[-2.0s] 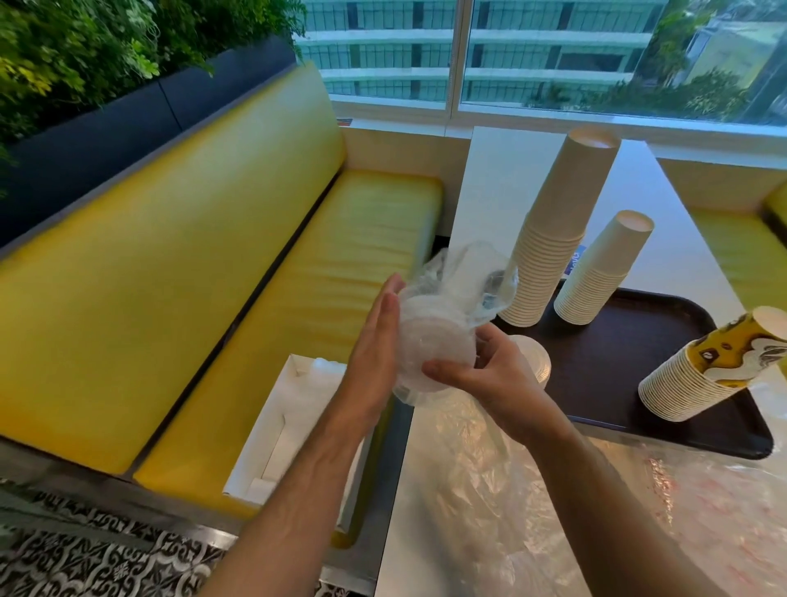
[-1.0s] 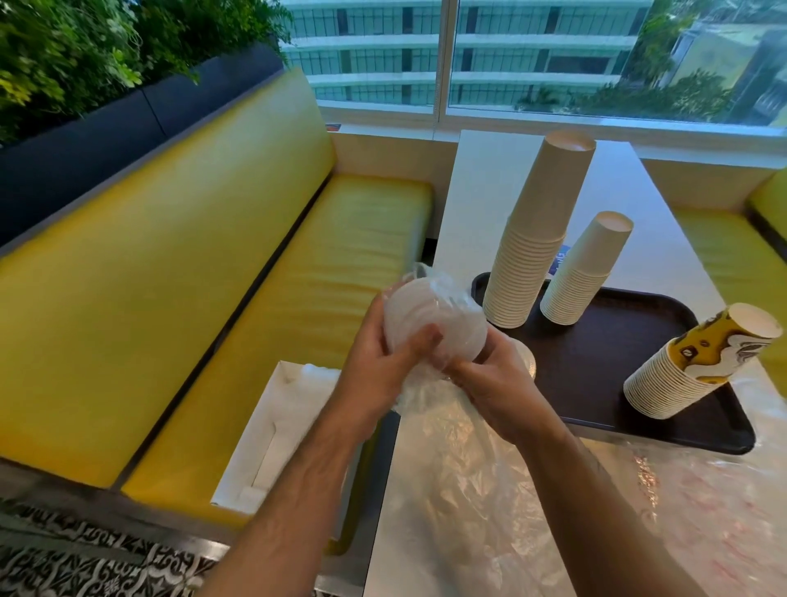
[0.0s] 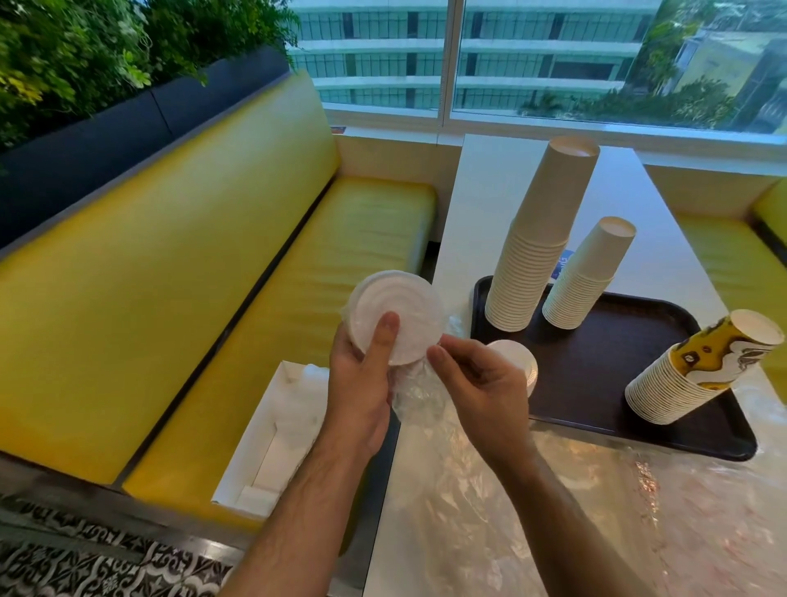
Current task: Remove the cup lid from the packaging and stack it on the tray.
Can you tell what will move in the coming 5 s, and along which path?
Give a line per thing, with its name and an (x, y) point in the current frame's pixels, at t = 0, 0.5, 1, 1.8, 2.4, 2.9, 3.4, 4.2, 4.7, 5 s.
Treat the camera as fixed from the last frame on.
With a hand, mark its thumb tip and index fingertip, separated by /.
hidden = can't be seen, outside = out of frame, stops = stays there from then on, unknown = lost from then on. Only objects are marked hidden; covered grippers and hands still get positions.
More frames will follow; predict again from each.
stack of cup lids in clear plastic sleeve: (397, 320) (404, 331) (412, 338) (422, 362) (428, 361) (440, 361) (462, 370) (481, 376) stops
translucent plastic cup lid: hidden hidden hidden (436, 344) (471, 346) (546, 335) (558, 387) hidden hidden hidden
left hand: (396, 317)/(380, 299) (430, 346)/(384, 306) (410, 333)/(391, 305) (402, 328)/(416, 333) (421, 327)/(433, 337) (430, 332)/(432, 340) (455, 342)/(453, 351) (490, 361)/(471, 346) (475, 353)/(471, 354) (477, 357)/(464, 347)
right hand: (433, 356)/(431, 334) (434, 326)/(442, 296) (436, 330)/(456, 302) (461, 336)/(465, 330) (461, 386)/(483, 372) (519, 365)/(548, 343) (537, 409)/(560, 392) (509, 362)/(508, 331) (499, 371)/(506, 348) (506, 369)/(509, 345)

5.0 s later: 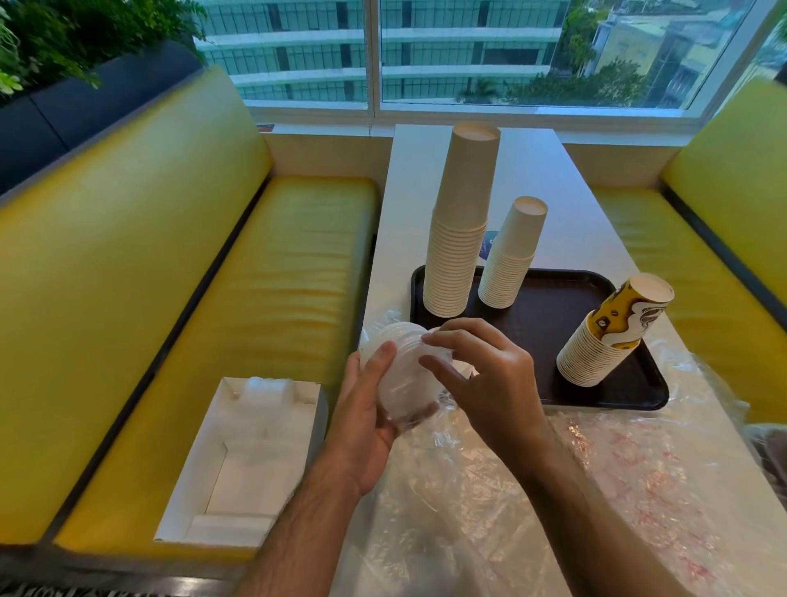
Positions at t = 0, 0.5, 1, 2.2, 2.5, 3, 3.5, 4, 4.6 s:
stack of cup lids in clear plastic sleeve: (405, 372) (400, 380) (393, 384) (410, 359) (390, 361) (383, 362) (391, 362) (401, 368) (416, 372)
translucent plastic cup lid: hidden (409, 378) (408, 376) (478, 337) (504, 358) (493, 366) (493, 368) (496, 371) hidden
left hand: (395, 351)/(391, 341) (388, 354)/(393, 352) (370, 346)/(400, 355) (389, 329)/(407, 339) (372, 334)/(388, 341) (364, 336)/(381, 339) (377, 339)/(384, 341) (394, 349)/(392, 347) (411, 352)/(402, 346)
right hand: (424, 358)/(428, 334) (422, 363)/(408, 339) (419, 407)/(420, 381) (458, 375)/(480, 335) (491, 382)/(508, 358) (476, 383)/(493, 370) (479, 382)/(494, 342) (484, 360)/(497, 321) (434, 360)/(434, 338)

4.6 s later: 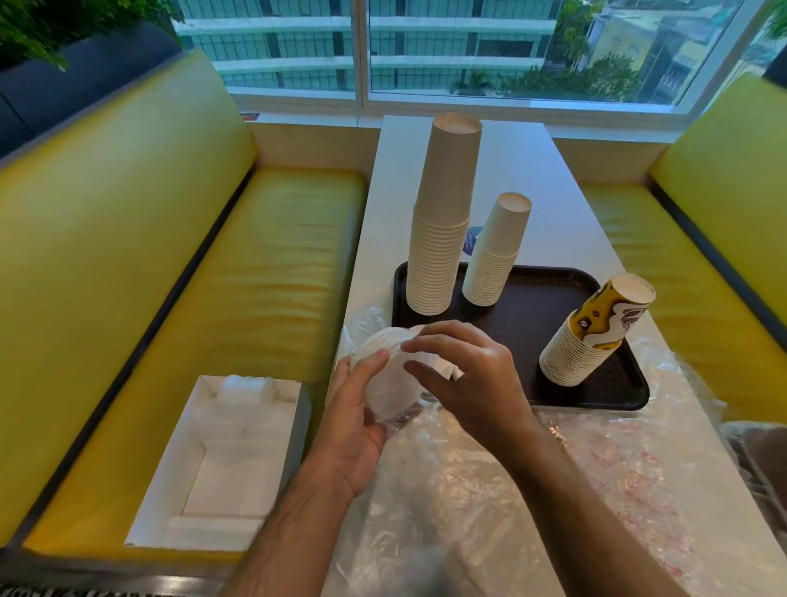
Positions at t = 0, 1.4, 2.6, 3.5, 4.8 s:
stack of cup lids in clear plastic sleeve: (391, 375) (374, 356) (364, 365) stops
translucent plastic cup lid: hidden (409, 376) (475, 365) stops
left hand: (384, 355)/(379, 347) (365, 335)/(397, 343) (344, 343)/(363, 344) stops
right hand: (409, 363)/(409, 340) (400, 425)/(416, 388) (456, 383)/(476, 358) (451, 381)/(451, 347) (453, 384)/(469, 339)

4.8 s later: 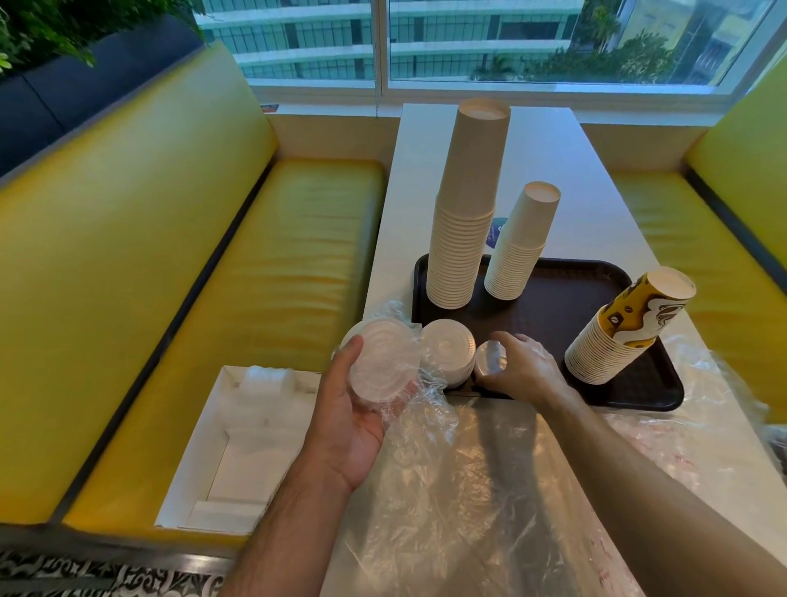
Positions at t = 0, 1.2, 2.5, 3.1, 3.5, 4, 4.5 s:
stack of cup lids in clear plastic sleeve: (384, 363) (411, 373) (400, 361) (389, 359) (386, 361) (391, 361) (418, 374)
translucent plastic cup lid: hidden hidden (464, 346) (500, 358) (503, 359) (499, 361) (497, 354)
left hand: (367, 340)/(380, 340) (400, 346)/(422, 347) (380, 332)/(419, 336) (368, 334)/(404, 337) (364, 336)/(396, 339) (369, 336)/(403, 340) (407, 349)/(422, 349)
right hand: (474, 380)/(491, 334) (431, 349)/(427, 335) (445, 388)/(465, 336) (485, 378)/(506, 327) (490, 380)/(512, 332) (481, 383)/(508, 332) (456, 341)/(447, 304)

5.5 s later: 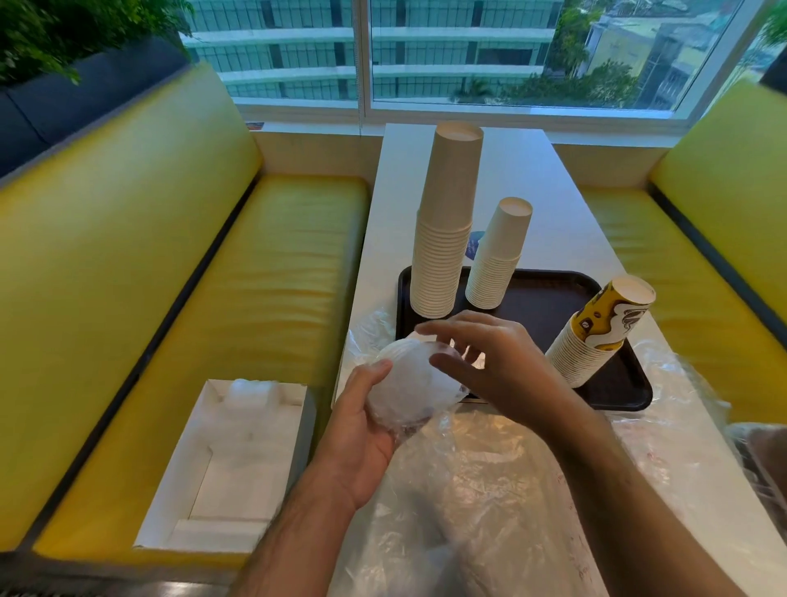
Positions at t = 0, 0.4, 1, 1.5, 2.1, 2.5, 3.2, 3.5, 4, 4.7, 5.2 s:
stack of cup lids in clear plastic sleeve: (406, 386) (400, 385) (394, 374) (379, 365) (386, 363) (370, 359) (365, 359) (367, 361) (388, 368) (402, 372) (385, 372)
translucent plastic cup lid: hidden (405, 375) (413, 387) (427, 387) (455, 381) (502, 338) (481, 355) stops
left hand: (390, 363)/(409, 359) (384, 358)/(414, 358) (385, 355)/(414, 358) (366, 347)/(406, 349) (369, 345)/(403, 344) (354, 342)/(381, 340) (348, 344)/(376, 340) (351, 343)/(377, 344) (379, 355)/(403, 350) (393, 349)/(414, 347) (372, 347)/(398, 347)
right hand: (432, 357)/(414, 324) (426, 362)/(414, 339) (420, 388)/(404, 369) (425, 417)/(419, 381) (433, 434)/(440, 383) (479, 370)/(500, 341) (467, 390)/(484, 356) (471, 396)/(484, 354) (460, 355)/(473, 315) (412, 364)/(415, 334) (427, 360)/(425, 342)

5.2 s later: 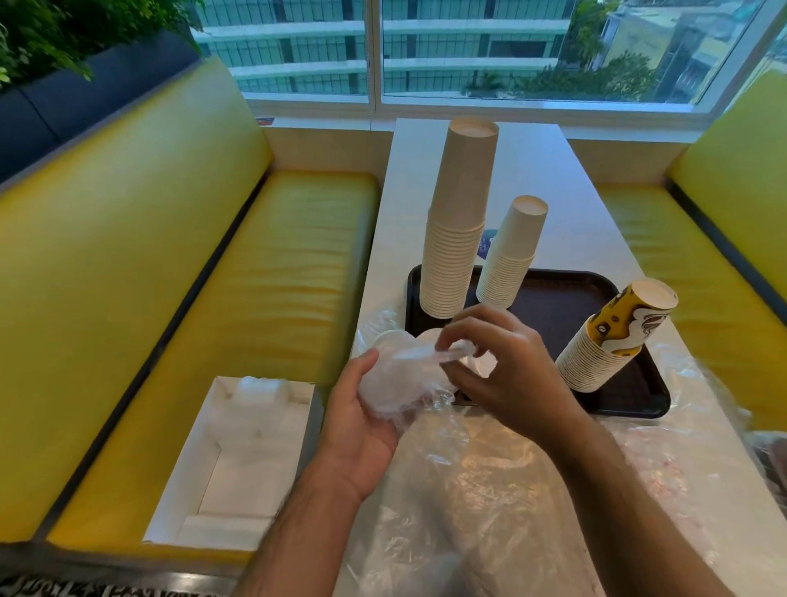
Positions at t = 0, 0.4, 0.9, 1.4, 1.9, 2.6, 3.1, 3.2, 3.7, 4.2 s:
stack of cup lids in clear plastic sleeve: (393, 377) (382, 362) (375, 370) (367, 369) (376, 373) (415, 389) (417, 394) (417, 395) (409, 381) (400, 372)
translucent plastic cup lid: (428, 362) (425, 384) (508, 349) (490, 360) (510, 366) (510, 366) (510, 366) (510, 366) hidden hidden
translucent plastic cup lid: hidden hidden hidden hidden hidden hidden (437, 365) (435, 362) (437, 359) (449, 348)
left hand: (381, 351)/(408, 350) (372, 346)/(407, 348) (362, 354)/(388, 350) (354, 352)/(378, 349) (364, 358)/(390, 355) (410, 365)/(423, 359) (408, 346)/(420, 341) (409, 345)/(420, 340) (393, 344)/(412, 346) (394, 345)/(408, 344)
right hand: (438, 365)/(435, 346) (418, 433)/(425, 387) (490, 381)/(512, 331) (480, 396)/(496, 338) (481, 392)/(506, 315) (425, 367)/(427, 335) (404, 383)/(419, 360) (405, 382)/(410, 377) (445, 358)/(441, 361) (444, 357)/(463, 306)

